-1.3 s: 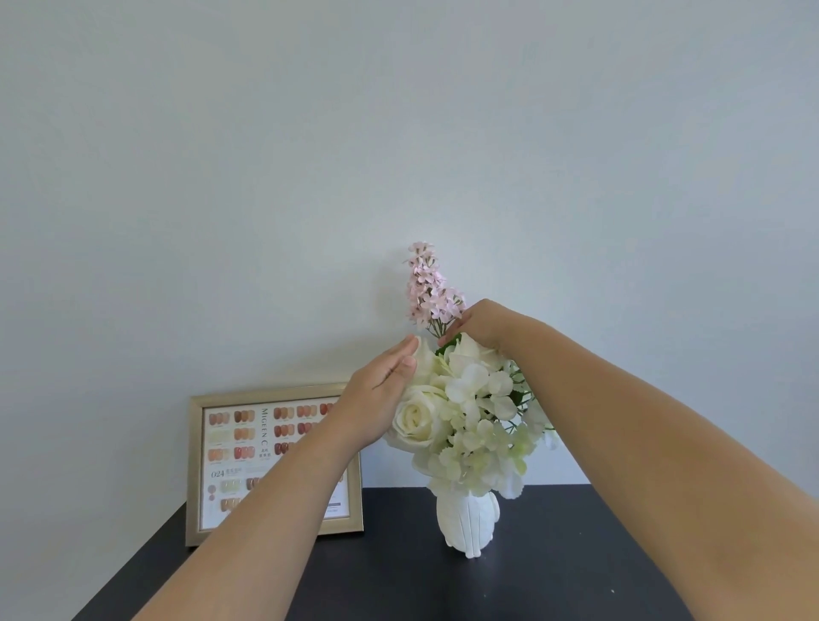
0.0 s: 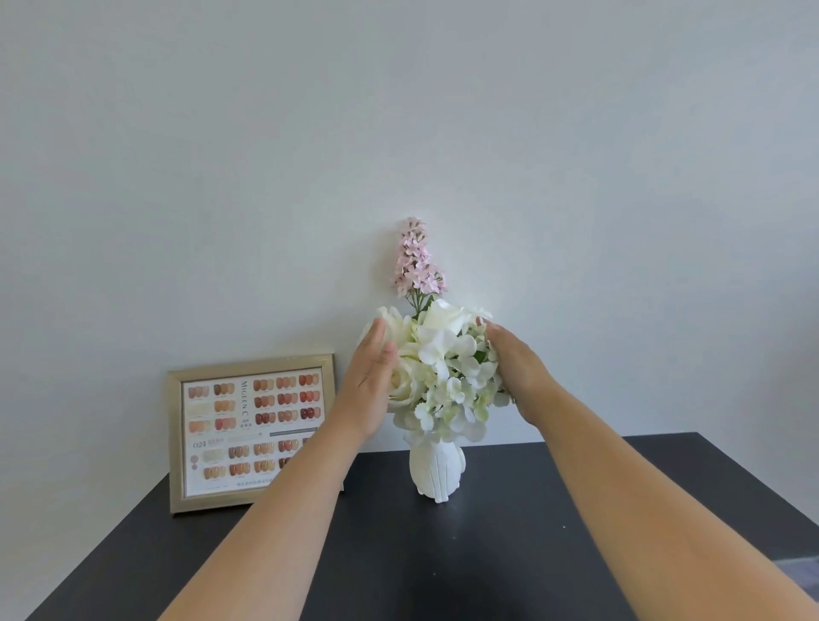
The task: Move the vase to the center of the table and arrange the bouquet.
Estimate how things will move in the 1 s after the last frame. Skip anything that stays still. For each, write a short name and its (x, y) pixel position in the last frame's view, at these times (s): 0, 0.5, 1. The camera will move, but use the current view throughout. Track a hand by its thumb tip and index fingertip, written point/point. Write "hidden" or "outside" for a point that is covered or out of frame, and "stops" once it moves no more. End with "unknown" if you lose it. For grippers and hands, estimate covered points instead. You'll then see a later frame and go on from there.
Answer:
left hand: (393, 341)/(384, 316) (393, 398)/(380, 349) (386, 402)/(366, 353)
right hand: (483, 320)/(463, 332) (481, 401)/(472, 357) (487, 402)/(481, 354)

